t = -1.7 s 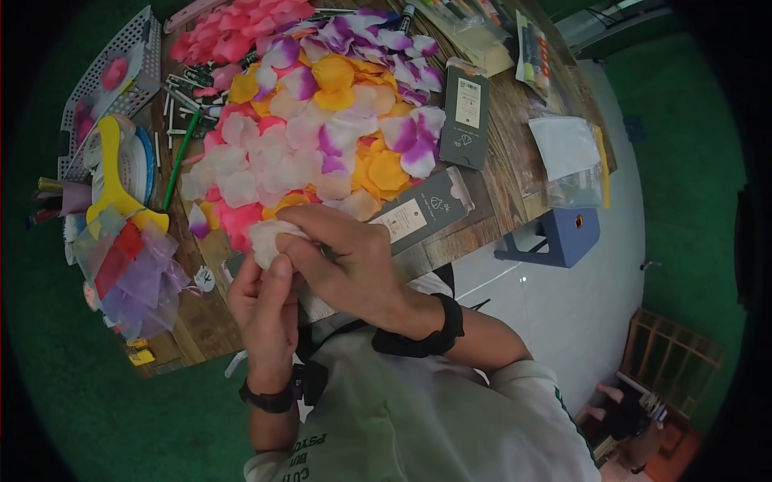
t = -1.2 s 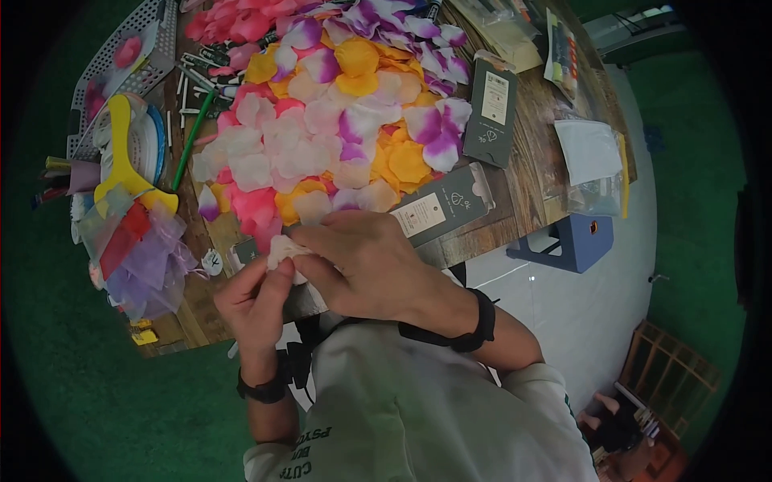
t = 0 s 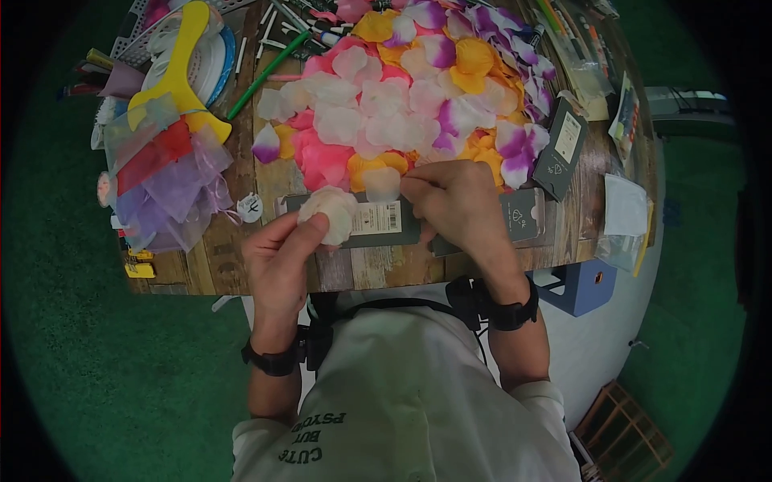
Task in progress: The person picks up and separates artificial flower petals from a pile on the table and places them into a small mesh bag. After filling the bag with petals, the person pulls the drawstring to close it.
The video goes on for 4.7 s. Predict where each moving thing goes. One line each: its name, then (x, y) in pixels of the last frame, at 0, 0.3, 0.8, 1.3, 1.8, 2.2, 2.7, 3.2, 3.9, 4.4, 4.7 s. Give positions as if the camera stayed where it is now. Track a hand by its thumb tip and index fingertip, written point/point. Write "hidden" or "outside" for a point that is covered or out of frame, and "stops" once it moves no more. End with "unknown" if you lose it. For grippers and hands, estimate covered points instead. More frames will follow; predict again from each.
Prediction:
stack of white fabric petals: (328, 214) (329, 214) (330, 213) (327, 209) (308, 230) (346, 210) (382, 269) (353, 187) (389, 181) (386, 195) (385, 223)
white fabric petal: (381, 183) (381, 183) (377, 182) (383, 157) (362, 184) (370, 194) (393, 238) (408, 199) (389, 190) hidden hidden
left hand: (316, 219)/(327, 206) (317, 217)/(328, 207) (318, 216)/(329, 204) (314, 215)/(324, 203) (279, 228)/(321, 203) (315, 218)/(341, 202) (363, 266)/(374, 237) (339, 195)/(352, 182) (372, 198)/(389, 173) (373, 213)/(386, 188) (370, 235)/(372, 204)
right hand: (411, 187)/(409, 194) (403, 188)/(407, 197) (403, 183)/(413, 199) (419, 178)/(414, 190) (407, 199)/(403, 190) (410, 223)/(403, 198) (406, 243)/(382, 211) (430, 190)/(420, 166) (410, 187)/(418, 144) (406, 199)/(410, 160) (407, 221)/(402, 181)

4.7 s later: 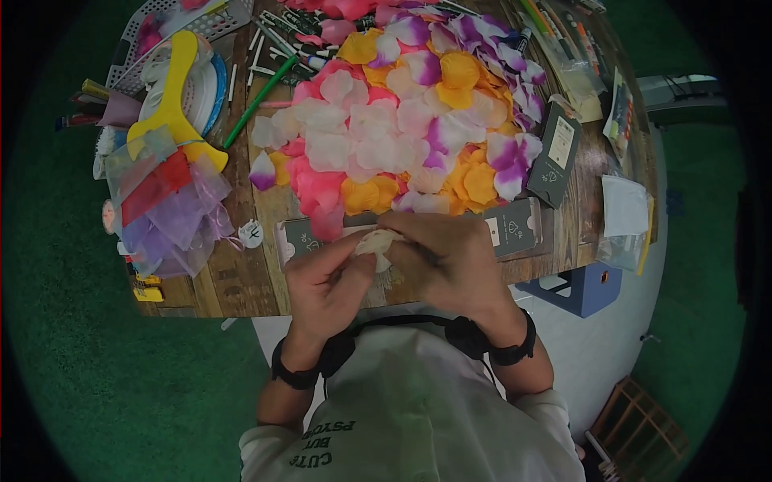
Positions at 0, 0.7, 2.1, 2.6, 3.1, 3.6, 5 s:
stack of white fabric petals: (378, 247) (363, 278) (382, 241) (384, 235) (398, 215) (398, 231) (388, 265)
white fabric petal: hidden hidden (401, 217) (430, 208) (402, 226) hidden hidden
left hand: (365, 259)/(365, 228) (362, 288)/(363, 247) (371, 245)/(384, 220) (372, 238)/(382, 212) (387, 220)/(395, 201) (378, 249)/(395, 220) (380, 269)/(387, 246)
right hand: (399, 244)/(391, 206) (401, 290)/(397, 257) (447, 220)/(446, 188) (446, 210)/(436, 192) (428, 227)/(420, 200) (416, 227)/(420, 203) (423, 268)/(409, 251)

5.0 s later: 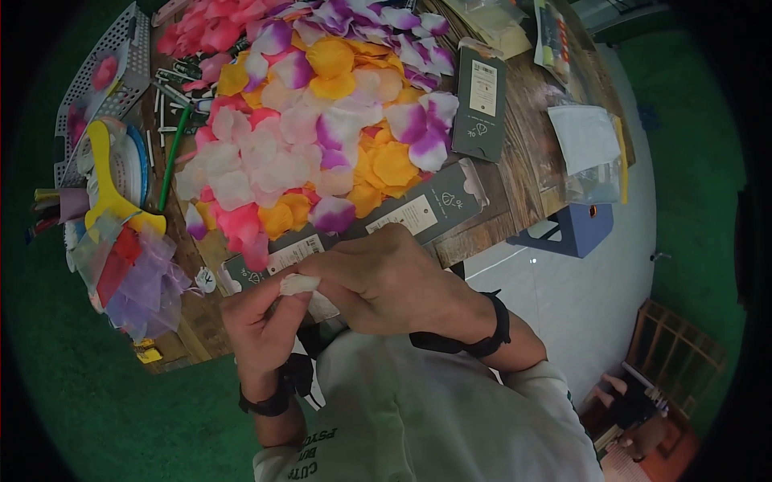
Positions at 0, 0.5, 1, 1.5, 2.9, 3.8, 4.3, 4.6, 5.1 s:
stack of white fabric petals: (300, 286) (301, 265) (305, 266) (309, 268) (304, 261) (298, 265) (293, 265) (297, 264) (295, 259)
purple and white fabric petal: (405, 122) (405, 122) (405, 122) (405, 113) (364, 135) (364, 135) (372, 119) (378, 108) (401, 115)
left hand: (301, 289)/(300, 265) (292, 276)/(289, 254) unknown
right hand: (333, 281)/(307, 271) (429, 178)/(433, 160) (419, 163)/(420, 146) (425, 137)/(428, 130) (439, 146)/(444, 134) (419, 154)/(416, 142) (358, 134)/(365, 122) (400, 123)/(401, 103) (425, 133)/(430, 113)

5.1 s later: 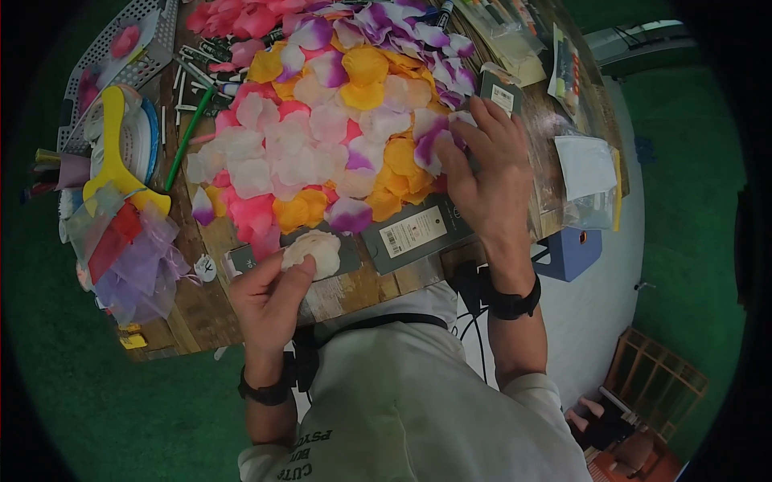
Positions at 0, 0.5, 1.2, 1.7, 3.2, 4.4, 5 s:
stack of white fabric petals: (312, 254) (308, 257) (303, 244) (307, 241) (311, 237) (354, 254) (340, 286)
white fabric petal: (384, 123) (384, 123) (410, 112) (463, 91) (323, 246) hidden hidden
purple and white fabric petal: (431, 128) (416, 123) (396, 118) (408, 118) stops
left hand: (309, 263)/(309, 242) (302, 266)/(303, 245) (295, 249)/(307, 239) (297, 247)/(310, 234) (307, 240)/(319, 226) (346, 272)/(346, 236) (330, 291)/(330, 260)
right hand: (450, 147)/(458, 130) (398, 144)/(397, 128) (424, 124)/(427, 113) (480, 114)/(472, 103) (354, 244)/(349, 224) (374, 254)/(371, 227) (362, 287)/(346, 270)

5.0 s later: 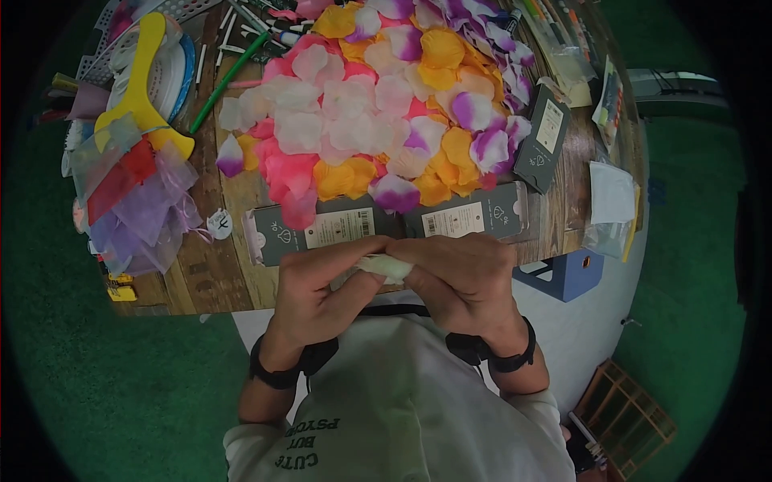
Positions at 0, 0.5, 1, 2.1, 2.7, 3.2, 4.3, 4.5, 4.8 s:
stack of white fabric petals: (386, 266) (366, 259) (364, 253) (333, 233) (321, 233) (319, 231) (322, 229) (322, 227) (334, 216)
white fabric petal: hidden hidden hidden hidden hidden hidden hidden (415, 112) (433, 125)
purple and white fabric petal: (394, 193) (394, 193) (394, 193) (394, 193) (385, 182) (479, 184) stops
left hand: (372, 270)/(379, 236) (349, 266)/(356, 241) (351, 264)/(360, 241) (325, 242)/(329, 224) (312, 241)/(317, 223) (312, 238)/(316, 221) (312, 236)/(317, 219) (312, 235)/(317, 217) (323, 224)/(333, 214)
right hand: (409, 271)/(399, 250) (454, 201)/(459, 183) (421, 217)/(413, 190) (490, 194)/(503, 165) (404, 217)/(394, 191) (402, 211)/(397, 190) (411, 145)/(421, 132) (432, 138)/(432, 125) (476, 153)/(461, 130)

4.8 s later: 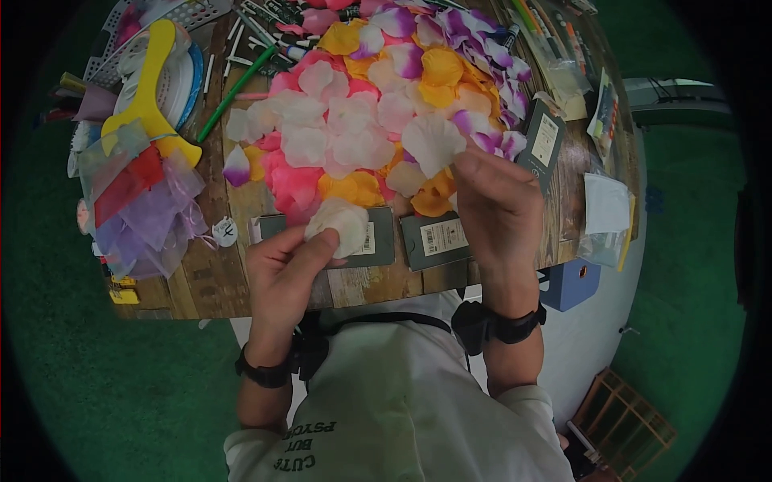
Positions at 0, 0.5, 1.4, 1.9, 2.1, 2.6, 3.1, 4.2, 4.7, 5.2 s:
stack of white fabric petals: (338, 227) (355, 214) (388, 249) (382, 244) (374, 237) (382, 239) (389, 251) (360, 233) (353, 224) (358, 215)
white fabric petal: (432, 142) (393, 214) (394, 223) (407, 214) (428, 206) (388, 248) (394, 258) hidden hidden hidden
white fabric petal: hidden hidden hidden hidden hidden hidden hidden hidden (425, 135) (364, 217)
left hand: (327, 234)/(337, 225) (351, 221)/(364, 211) (370, 269)/(384, 241) (368, 258)/(376, 230) (365, 251)/(375, 225) (375, 249)/(390, 236) (377, 260)/(392, 247) (349, 241)/(358, 225) (342, 231)/(352, 216) (349, 223)/(358, 206)
right hand: (472, 169)/(458, 147) (443, 225)/(425, 199) (428, 233)/(422, 210) (422, 221)/(402, 194) (452, 207)/(433, 179) (400, 244)/(393, 212) (402, 246)/(400, 218) (397, 159)/(404, 147) (447, 148)/(448, 133) (389, 221)/(390, 203)

